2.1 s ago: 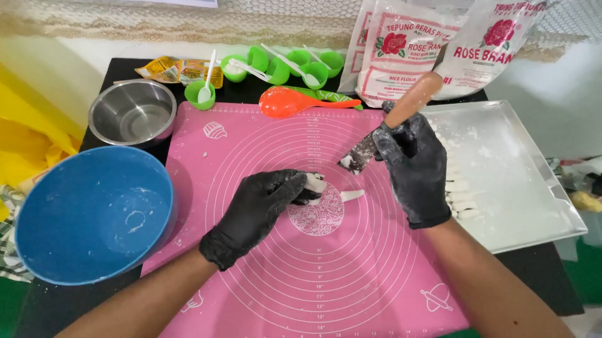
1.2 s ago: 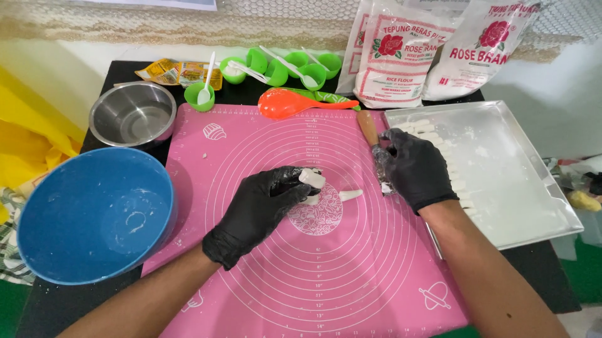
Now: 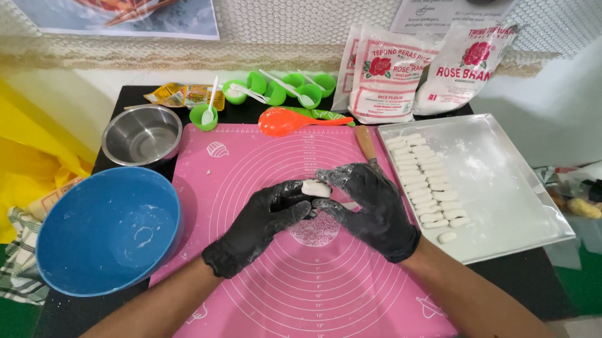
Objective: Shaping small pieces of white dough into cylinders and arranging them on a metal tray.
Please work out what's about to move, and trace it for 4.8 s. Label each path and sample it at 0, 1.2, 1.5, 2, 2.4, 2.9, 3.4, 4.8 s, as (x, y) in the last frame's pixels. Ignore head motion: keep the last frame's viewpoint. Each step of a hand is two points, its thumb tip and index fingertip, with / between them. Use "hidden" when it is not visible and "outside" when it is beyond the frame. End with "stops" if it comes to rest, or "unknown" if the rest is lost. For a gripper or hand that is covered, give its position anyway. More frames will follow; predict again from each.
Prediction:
small white dough piece: (316, 189) (321, 196) (319, 198) (325, 201) (322, 202) (319, 205) (314, 198) (318, 198)
left hand: (317, 202)/(323, 184) (317, 209)/(325, 194) (312, 211)/(319, 199) (309, 206)/(324, 203) (314, 204)/(328, 211) (314, 209)/(324, 208) (308, 200)/(321, 199) (319, 209)/(327, 195)
right hand: (315, 200)/(323, 175) (318, 203)/(321, 182) (314, 201)/(321, 187) (313, 209)/(322, 195) (313, 212)/(317, 189) (310, 208)/(323, 199) (316, 205)/(323, 190) (310, 204)/(320, 180)

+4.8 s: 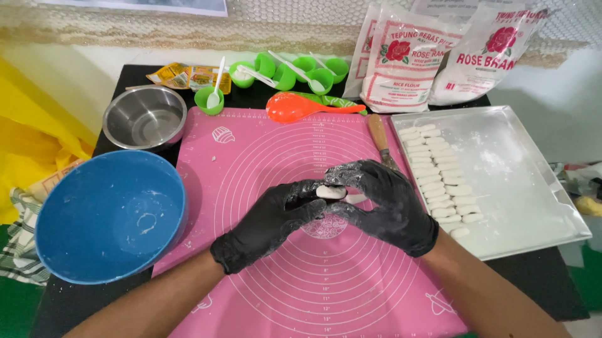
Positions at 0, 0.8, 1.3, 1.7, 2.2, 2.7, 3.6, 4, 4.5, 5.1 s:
small white dough piece: (330, 192) (332, 197) (329, 194) (323, 188) (325, 192) (329, 196) (337, 203) (329, 195) (320, 190) (318, 193)
left hand: (331, 203)/(339, 188) (326, 204)/(334, 191) (329, 196)/(337, 185) (327, 190)/(332, 176) (329, 198)/(325, 165) (319, 192)/(329, 166) (330, 196)/(340, 176) (324, 194)/(328, 168) (323, 194)/(325, 175) (327, 198)/(324, 175)
right hand: (321, 198)/(333, 173) (327, 200)/(329, 192) (327, 206)/(333, 184) (332, 195)/(341, 175) (335, 198)/(330, 180) (330, 205)/(329, 186) (330, 214)/(328, 193) (327, 207)/(332, 182) (329, 196)/(338, 179) (329, 200)/(335, 184)

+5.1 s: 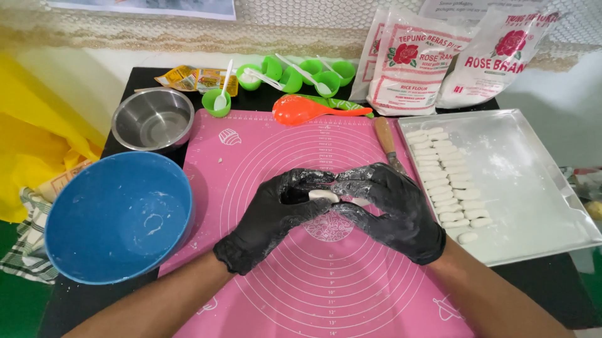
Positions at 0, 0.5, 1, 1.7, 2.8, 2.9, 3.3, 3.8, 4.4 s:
small white dough piece: (324, 195) (325, 192) (333, 196) (331, 194) (340, 202) (339, 201) (339, 203) (329, 194) (330, 192)
left hand: (332, 201)/(330, 178) (322, 190)/(326, 169) (328, 192)/(327, 155) (330, 198)/(329, 162) (331, 196)/(335, 168) (330, 196)/(333, 170) (334, 201)/(335, 170) (331, 197)/(329, 164) (333, 194)/(331, 164)

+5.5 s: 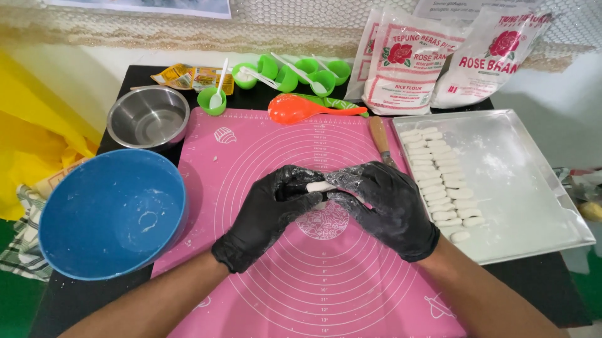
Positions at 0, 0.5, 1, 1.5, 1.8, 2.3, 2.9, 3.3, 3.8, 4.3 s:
small white dough piece: (321, 186) (321, 185) (330, 192) (324, 191) (322, 191) (322, 189) (322, 192) (324, 199) stops
left hand: (320, 193)/(319, 175) (328, 190)/(327, 177) (323, 189)/(330, 171) (324, 195)/(324, 166) (322, 196)/(319, 162) (324, 202)/(319, 160) (323, 197)/(316, 160) (325, 207)/(321, 164) (319, 196)/(316, 161) (324, 198)/(323, 168)
right hand: (332, 191)/(336, 177) (336, 190)/(338, 175) (332, 197)/(337, 180) (326, 200)/(330, 177) (330, 197)/(330, 181) (331, 194)/(333, 174) (330, 196)/(334, 179) (332, 206)/(328, 186) (322, 207)/(325, 186) (325, 207)/(330, 187)

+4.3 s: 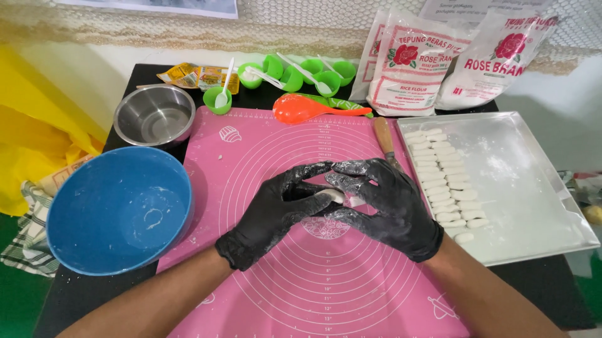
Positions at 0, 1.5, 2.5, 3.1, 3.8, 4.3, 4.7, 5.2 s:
small white dough piece: (330, 195) (332, 195) (335, 192) (334, 195) (363, 167) (473, 176) (494, 225) (492, 231)
left hand: (330, 196)/(328, 167) (332, 200)/(333, 167) (318, 189)/(328, 161) (323, 188)/(330, 162) (315, 182)/(323, 156) (320, 187)/(329, 159) stops
right hand: (331, 206)/(336, 186) (334, 203)/(338, 186) (338, 198)/(339, 181) (332, 205)/(334, 184) (359, 172)/(357, 167) (470, 183)/(471, 166) (495, 237)/(498, 214) (492, 242)/(500, 225)

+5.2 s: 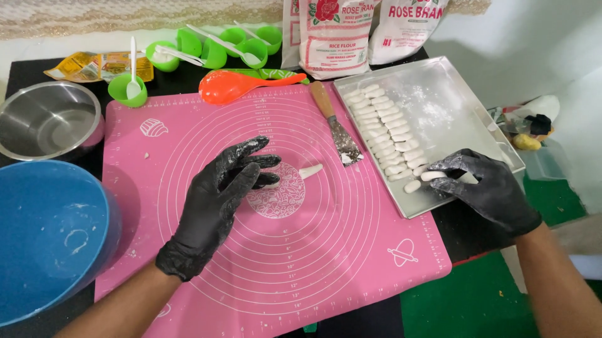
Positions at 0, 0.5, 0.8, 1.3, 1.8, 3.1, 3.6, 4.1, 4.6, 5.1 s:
wooden-handled metal scraper: (335, 122) (335, 122) (335, 122) (335, 122) (335, 122) (282, 110) (277, 122) (275, 118) (268, 125) (268, 124)
small white dough piece: (433, 176) (430, 177) (429, 177) (426, 177) (422, 180) stops
left hand: (255, 168)/(261, 141) (257, 169)/(265, 145) (256, 170)/(265, 147) (255, 171)/(265, 149) (249, 165)/(258, 145) (239, 165)/(243, 146) (248, 173)/(251, 151) stops
right hand: (436, 186)/(440, 168) (435, 184)/(439, 170) (436, 185)/(431, 177) (437, 181)/(436, 170) (435, 169)/(434, 158) (285, 114)/(290, 100) (275, 132)/(279, 115) (273, 130)/(279, 112) (266, 139)/(270, 121) (266, 137)/(270, 118)

